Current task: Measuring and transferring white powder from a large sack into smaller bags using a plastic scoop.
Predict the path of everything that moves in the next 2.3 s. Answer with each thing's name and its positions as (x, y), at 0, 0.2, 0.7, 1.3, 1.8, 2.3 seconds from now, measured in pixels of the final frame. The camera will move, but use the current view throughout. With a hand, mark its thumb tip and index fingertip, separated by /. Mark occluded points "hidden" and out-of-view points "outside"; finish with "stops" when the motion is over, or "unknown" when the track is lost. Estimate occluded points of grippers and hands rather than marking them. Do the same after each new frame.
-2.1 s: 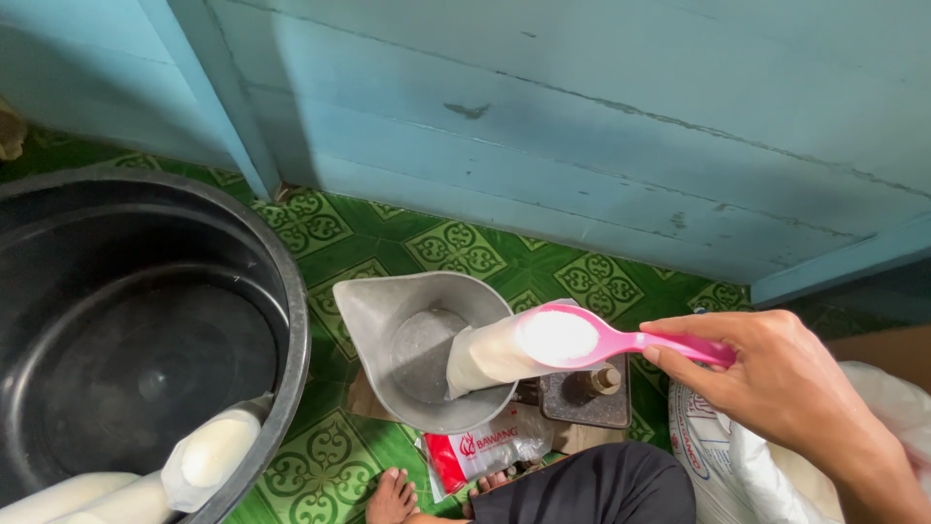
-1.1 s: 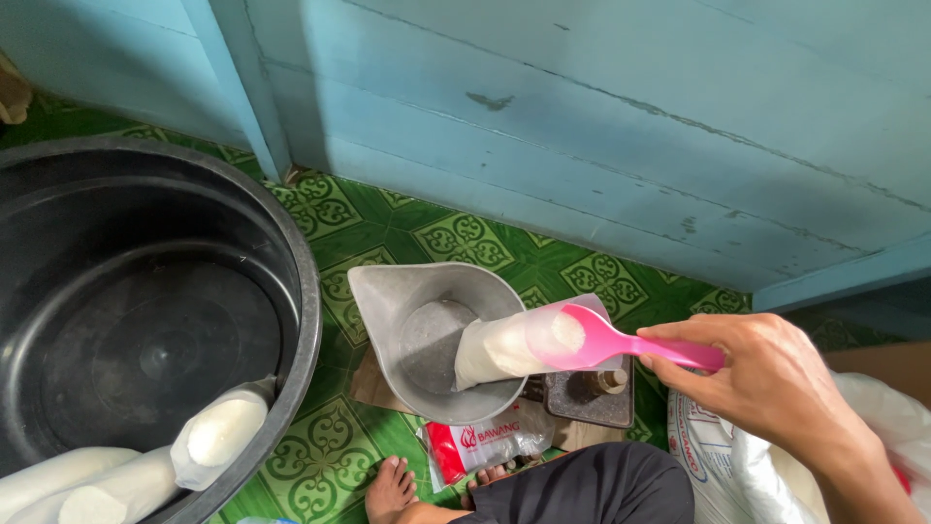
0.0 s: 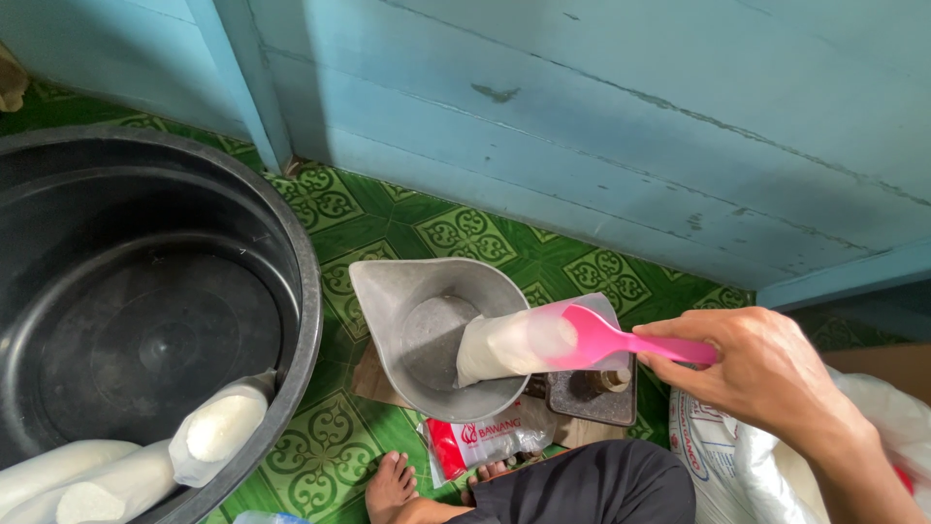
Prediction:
pink plastic scoop: (610, 339) (613, 338) (624, 337) (637, 336) (613, 332) (615, 340)
right hand: (654, 365)/(652, 334) (662, 364)/(657, 336) (673, 364)/(668, 334) (688, 365)/(685, 341) (661, 350)/(659, 328) (657, 346)/(658, 325)

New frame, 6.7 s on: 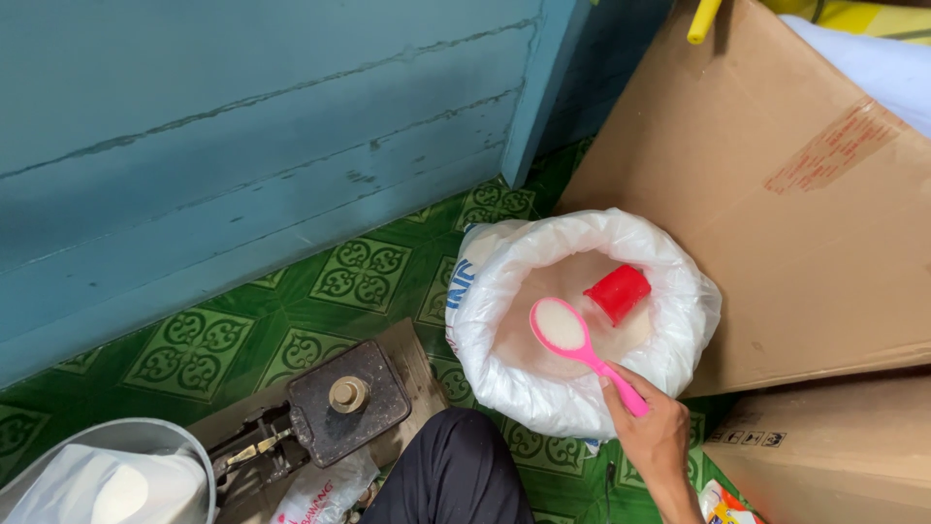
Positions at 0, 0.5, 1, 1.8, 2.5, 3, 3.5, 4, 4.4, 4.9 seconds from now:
pink plastic scoop: (582, 349) (533, 355) (330, 431) outside outside outside outside outside stops
right hand: (609, 388)/(614, 368) (571, 392)/(576, 365) (385, 456)/(382, 412) outside/(92, 483) outside/(24, 521) outside/(41, 523) outside/(57, 518) outside/(52, 523) outside outside

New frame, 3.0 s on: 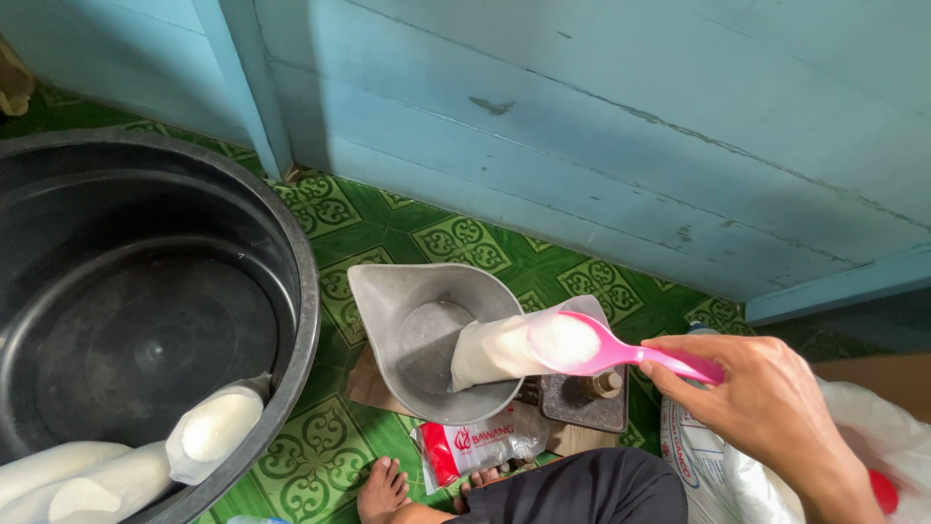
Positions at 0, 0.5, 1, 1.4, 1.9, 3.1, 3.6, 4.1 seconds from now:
pink plastic scoop: (611, 351) (602, 348) (596, 346) (587, 349) (589, 349) (624, 346) (625, 345) (615, 342)
right hand: (657, 373)/(663, 350) (642, 366)/(652, 351) (631, 362)/(644, 352) (621, 366)/(631, 345) (626, 369)/(631, 344) (672, 373)/(681, 346) (672, 376)/(679, 346) (655, 370)/(650, 347)

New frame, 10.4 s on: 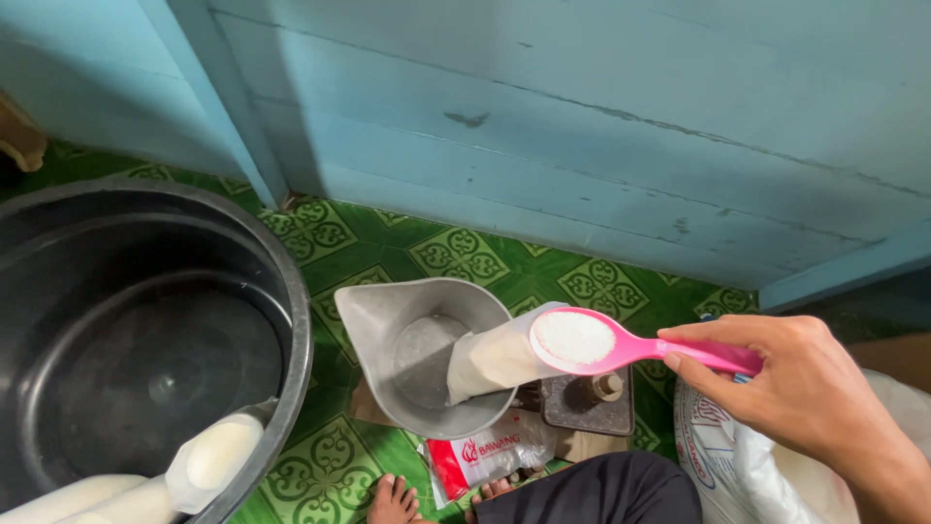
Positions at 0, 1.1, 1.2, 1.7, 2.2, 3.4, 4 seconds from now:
pink plastic scoop: (627, 346) (563, 351) (561, 349) (562, 349) (571, 349) (582, 344) (572, 349)
right hand: (680, 365)/(680, 338) (604, 368)/(594, 344) (603, 368)/(593, 343) (602, 366)/(595, 343) (611, 369)/(608, 344) (626, 370)/(616, 345) (618, 377)/(606, 351)

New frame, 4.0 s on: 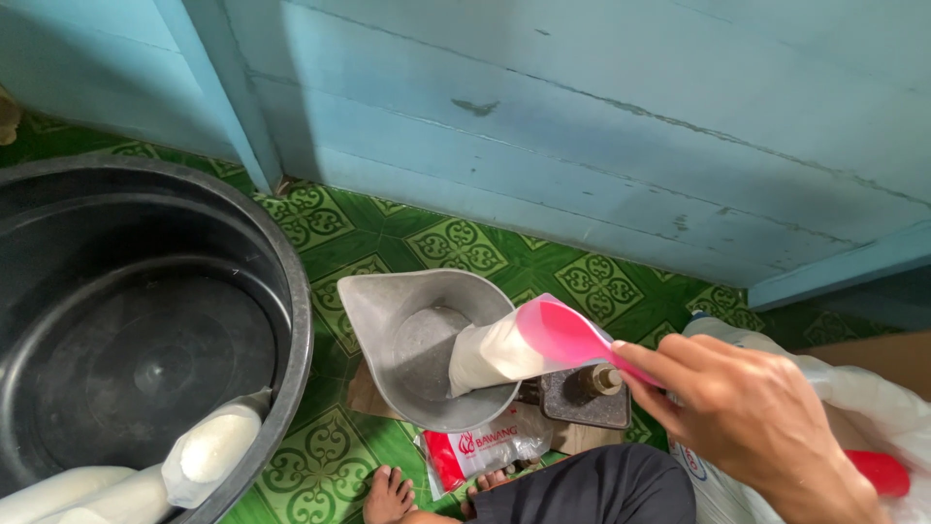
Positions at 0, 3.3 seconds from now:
pink plastic scoop: (594, 344) (848, 461)
right hand: (640, 371)/(628, 346) (890, 498)/(863, 490)

